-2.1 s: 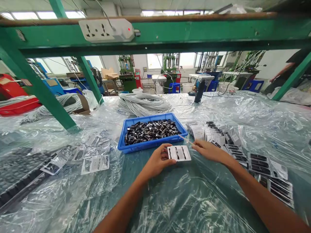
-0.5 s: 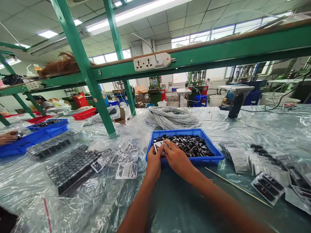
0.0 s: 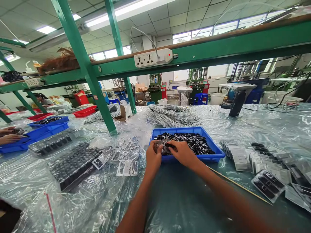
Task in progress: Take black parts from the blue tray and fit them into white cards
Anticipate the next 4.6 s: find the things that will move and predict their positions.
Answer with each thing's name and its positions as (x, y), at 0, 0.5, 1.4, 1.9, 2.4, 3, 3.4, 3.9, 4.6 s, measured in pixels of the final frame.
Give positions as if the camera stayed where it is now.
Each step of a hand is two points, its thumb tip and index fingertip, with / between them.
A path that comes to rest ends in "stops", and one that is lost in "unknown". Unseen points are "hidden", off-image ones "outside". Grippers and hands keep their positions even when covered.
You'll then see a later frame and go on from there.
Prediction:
thin wooden stick: (239, 185) (239, 185) (239, 185) (239, 185) (239, 185) (231, 171) (233, 163) (226, 163) (236, 167)
white-backed blister card: (161, 146) (158, 144) (157, 144) (139, 141) hidden hidden hidden hidden hidden
white-backed blister card: hidden hidden hidden hidden hidden (198, 181) (200, 184) (209, 191) (210, 190)
left hand: (162, 144)/(159, 143) (164, 144)/(162, 140) (161, 144)/(157, 142) (144, 139)/(138, 136) (149, 138)/(143, 131) (211, 189)/(206, 169) (205, 196)/(200, 179) (217, 208)/(206, 185) (218, 208)/(205, 182)
right hand: (169, 147)/(165, 144) (166, 148)/(162, 139) (163, 151)/(163, 145) (167, 144)/(165, 140) (245, 176)/(246, 166) (223, 171)/(219, 164) (230, 172)/(235, 177) (212, 152)/(214, 167) (216, 158)/(224, 175)

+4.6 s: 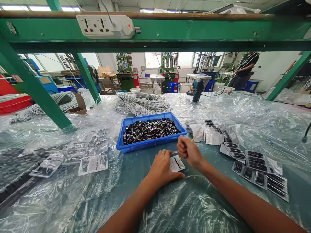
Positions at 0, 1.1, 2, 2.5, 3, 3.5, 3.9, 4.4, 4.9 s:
thin wooden stick: (191, 141) (186, 144) (187, 147) (188, 135) (189, 154) stops
white-backed blister card: (175, 164) (175, 164) (179, 165) (179, 160) (166, 141) (137, 130) (134, 130) (133, 131) (130, 134)
left hand: (181, 175)/(172, 159) (181, 176)/(173, 161) (181, 173)/(174, 163) (179, 172)/(170, 160) (163, 142)/(158, 134) (136, 132)/(132, 127) (134, 131)/(127, 126) (134, 133)/(131, 132) (135, 135)/(131, 131)
right hand: (178, 138)/(184, 149) (174, 144)/(181, 153) (173, 141)/(176, 153) (179, 137)/(185, 145) (173, 142)/(168, 137) (133, 136)/(136, 131) (139, 133)/(141, 133) (132, 139)/(131, 131) (131, 141)/(132, 129)

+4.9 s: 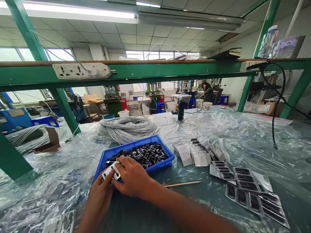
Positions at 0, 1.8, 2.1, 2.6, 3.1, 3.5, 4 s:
white-backed blister card: (112, 172) (105, 177) (106, 177) (88, 191) (64, 210) stops
white-backed blister card: hidden hidden hidden hidden (185, 156) (182, 156) (166, 206)
left hand: (116, 173)/(112, 168) (112, 172)/(109, 168) (115, 174)/(110, 166) (61, 180)/(40, 180) (94, 172)/(90, 165) (110, 172)/(110, 166) (171, 217)/(165, 192)
right hand: (111, 183)/(113, 166) (110, 179)/(111, 166) (111, 180)/(113, 171) (136, 157)/(131, 150) (186, 179)/(182, 179) (186, 158)/(185, 150) (173, 161)/(176, 173)

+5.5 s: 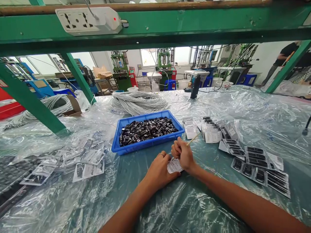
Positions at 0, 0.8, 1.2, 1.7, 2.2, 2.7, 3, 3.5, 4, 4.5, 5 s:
thin wooden stick: (187, 144) (194, 139) (185, 144) (183, 141) (184, 153) stops
white-backed blister card: (175, 166) (178, 163) (176, 166) (177, 167) (162, 142) (129, 131) (126, 132) (127, 132) (129, 136) (127, 132) (126, 135)
left hand: (179, 175)/(173, 164) (177, 177)/(172, 161) (180, 175)/(176, 166) (179, 176)/(175, 163) (158, 144)/(158, 141) (128, 134)/(126, 133) (126, 135)/(125, 134) (129, 134)/(129, 132) (129, 136)/(127, 136) (121, 133)/(122, 135) (127, 132)/(129, 133)
right hand: (177, 137)/(181, 153) (180, 133)/(187, 147) (173, 139)/(179, 154) (173, 142)/(183, 152) (178, 140)/(175, 137) (129, 138)/(126, 132) (128, 139)/(124, 132) (132, 139)/(125, 131) (129, 141)/(127, 135) (139, 132)/(135, 126) (136, 137)/(127, 134)

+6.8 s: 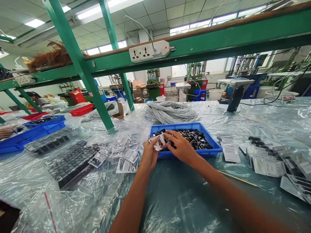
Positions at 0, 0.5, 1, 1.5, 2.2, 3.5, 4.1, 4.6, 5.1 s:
thin wooden stick: (230, 175) (230, 175) (230, 175) (230, 175) (239, 174) (230, 151) (238, 162) (255, 163) (241, 166)
white-backed blister card: (159, 142) (159, 143) (159, 144) (141, 141) hidden hidden hidden hidden hidden
white-backed blister card: hidden hidden hidden hidden (230, 151) (224, 196) (219, 194) (217, 189) (214, 192)
left hand: (159, 137)/(158, 137) (163, 140)/(161, 138) (165, 143)/(162, 140) (148, 137)/(145, 136) (147, 136)/(145, 130) (232, 210)/(221, 187) (228, 207)/(217, 188) (227, 204)/(213, 178) (224, 205)/(213, 189)
right hand: (168, 142)/(163, 134) (166, 145)/(159, 135) (165, 146)/(162, 138) (171, 141)/(167, 135) (247, 174)/(243, 178) (229, 152)/(240, 171) (221, 158)/(233, 177) (232, 159)/(249, 178) (222, 158)/(231, 178)

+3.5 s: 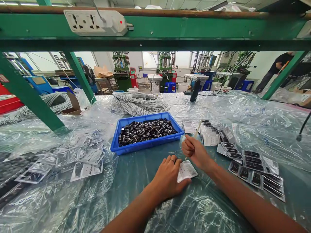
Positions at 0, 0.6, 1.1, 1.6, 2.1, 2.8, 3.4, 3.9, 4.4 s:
thin wooden stick: (186, 135) (191, 142) (202, 140) (194, 145) (189, 147) (190, 147) (196, 143) (193, 151) (191, 159)
white-backed blister card: (186, 171) (182, 170) (181, 167) (179, 170) (178, 171) (180, 170) (180, 165) (161, 139) (131, 132)
left hand: (189, 180)/(182, 165) (187, 178)/(180, 167) (185, 177)/(177, 159) (184, 178)/(176, 168) (185, 178)/(175, 168) (185, 181)/(178, 167) (182, 176)/(176, 161) (158, 143)/(156, 136) (128, 133)/(125, 129)
right hand: (186, 135)/(194, 149) (180, 142)/(189, 154) (188, 141)/(199, 153) (181, 142)/(188, 156) (176, 151)/(187, 162) (178, 145)/(185, 159) (184, 143)/(192, 155) (171, 145)/(165, 138) (129, 138)/(128, 134)

